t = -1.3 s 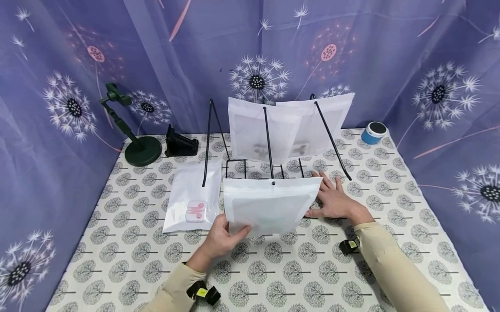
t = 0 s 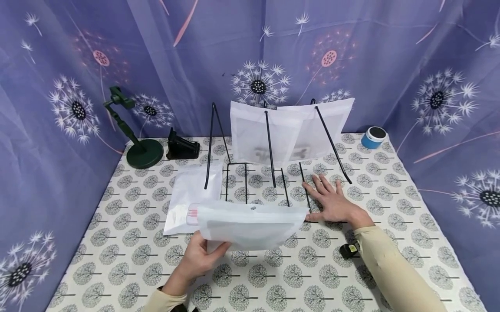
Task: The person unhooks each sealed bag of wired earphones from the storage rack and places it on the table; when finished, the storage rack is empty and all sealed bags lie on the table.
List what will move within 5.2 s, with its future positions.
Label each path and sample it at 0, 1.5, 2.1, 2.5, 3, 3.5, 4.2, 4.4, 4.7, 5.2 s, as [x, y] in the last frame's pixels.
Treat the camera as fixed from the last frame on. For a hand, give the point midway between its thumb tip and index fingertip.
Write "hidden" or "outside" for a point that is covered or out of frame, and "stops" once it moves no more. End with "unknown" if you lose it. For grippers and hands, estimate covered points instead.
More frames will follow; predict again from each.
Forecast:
white sealed bag with teal earphones: [248, 226] [175, 224] [147, 214] [136, 209] [128, 204] [129, 201] [138, 201] [138, 202] [139, 205] [139, 206]
left hand: [233, 236] [170, 234] [145, 229] [133, 228] [123, 223] [121, 219] [125, 213] [125, 212] [123, 213] [120, 212]

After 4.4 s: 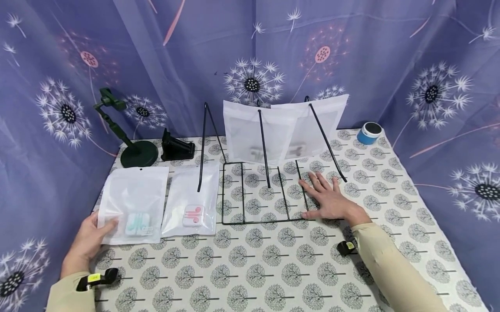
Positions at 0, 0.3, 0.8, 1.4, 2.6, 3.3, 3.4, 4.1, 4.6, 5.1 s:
left hand: [120, 216] [118, 216] [115, 216] [113, 217] [126, 203] [155, 195] [159, 195] [185, 196] [203, 196] [220, 201]

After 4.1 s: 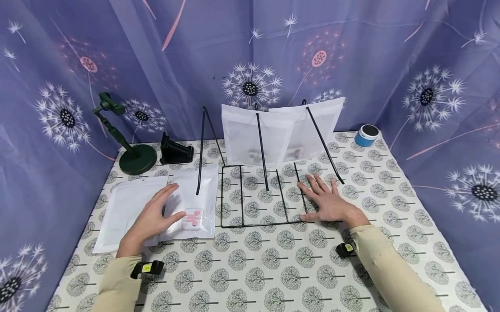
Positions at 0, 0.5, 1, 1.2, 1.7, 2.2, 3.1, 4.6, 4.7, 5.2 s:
left hand: [184, 199] [202, 199] [218, 203] [223, 205] [227, 208] [228, 208] unknown

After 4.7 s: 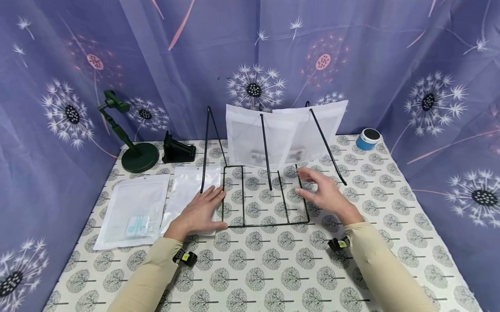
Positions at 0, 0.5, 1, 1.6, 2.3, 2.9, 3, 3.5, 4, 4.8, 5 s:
white sealed bag with white earphones: [259, 139] [259, 139] [259, 139] [259, 139] [260, 138] [260, 140] [260, 142] [260, 147] [262, 151] [263, 156] [263, 158]
right hand: [300, 180] [290, 169] [286, 159] [284, 152] [283, 147] [283, 149] [283, 149] [286, 151] [287, 155] [289, 159] [290, 161]

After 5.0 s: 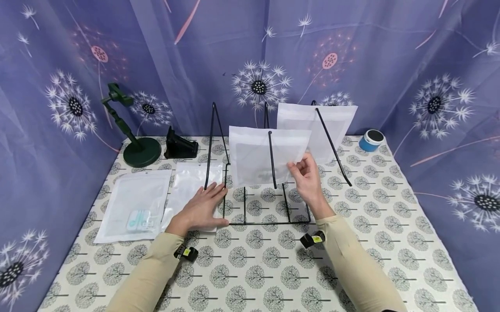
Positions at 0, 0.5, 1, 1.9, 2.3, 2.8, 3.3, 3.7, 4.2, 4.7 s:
white sealed bag with white earphones: [267, 157] [267, 162] [268, 166] [269, 177] [269, 180] [271, 185] [271, 192] [272, 196] [271, 201] [271, 205]
right hand: [294, 160] [295, 165] [295, 169] [297, 177] [297, 180] [298, 184] [299, 189] [299, 192] [300, 195] [299, 200]

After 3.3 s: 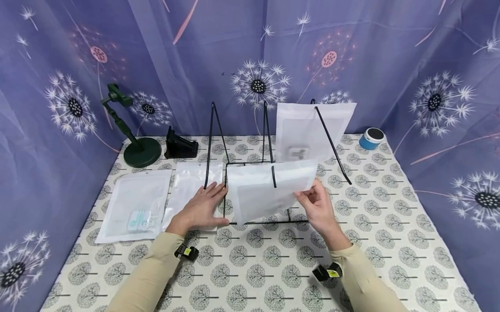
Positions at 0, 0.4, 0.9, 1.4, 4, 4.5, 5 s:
white sealed bag with white earphones: [271, 192] [271, 195] [271, 200] [271, 204] hidden [402, 209] [398, 198]
right hand: [299, 188] [299, 191] [300, 194] [299, 199] unknown

